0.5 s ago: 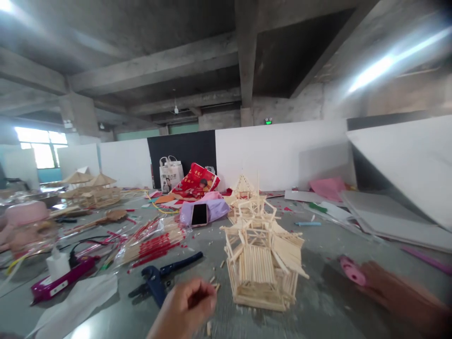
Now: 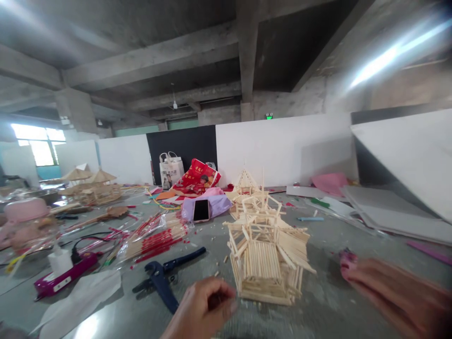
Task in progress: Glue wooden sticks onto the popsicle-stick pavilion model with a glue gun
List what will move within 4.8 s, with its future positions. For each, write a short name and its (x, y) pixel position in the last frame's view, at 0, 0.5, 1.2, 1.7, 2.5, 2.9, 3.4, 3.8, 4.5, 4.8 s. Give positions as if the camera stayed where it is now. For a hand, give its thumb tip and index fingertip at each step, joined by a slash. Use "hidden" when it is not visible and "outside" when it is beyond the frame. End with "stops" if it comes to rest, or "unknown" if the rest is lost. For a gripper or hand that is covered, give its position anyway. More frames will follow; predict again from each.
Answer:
left hand: (237, 302)/(236, 302) (248, 271)/(247, 283) (247, 271)/(244, 278) (246, 268)/(247, 282) (247, 263)/(243, 277) (247, 262)/(244, 275) (249, 258)/(248, 277) (246, 259)/(246, 276) (215, 293)/(223, 316) (227, 294)/(231, 312)
right hand: (366, 292)/(344, 276) (297, 273)/(298, 284) (301, 274)/(300, 288) (305, 279)/(299, 288) (320, 287)/(299, 283) (321, 288)/(320, 302) (323, 285)/(323, 299) (310, 277)/(307, 291) (260, 260)/(260, 265) (273, 246)/(271, 252)

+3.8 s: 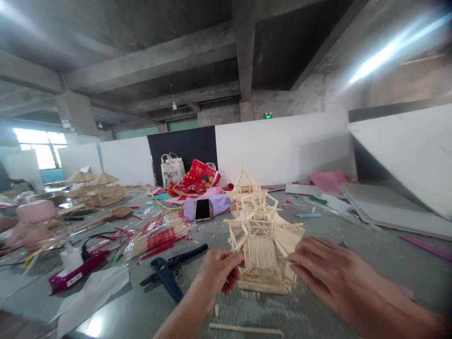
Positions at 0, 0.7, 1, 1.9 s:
left hand: (245, 252)/(245, 267) (217, 281)/(224, 302) (227, 282)/(232, 299) (237, 273)/(241, 273)
right hand: (301, 265)/(299, 277) (258, 252)/(258, 257) (269, 240)/(268, 245) (262, 288)/(257, 263)

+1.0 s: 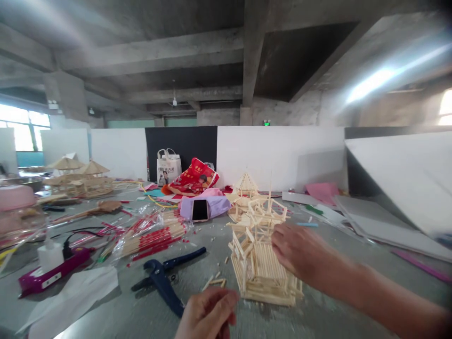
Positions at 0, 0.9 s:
left hand: (239, 292)/(240, 310) (250, 282)/(248, 282)
right hand: (279, 248)/(278, 253) (269, 299)/(265, 272)

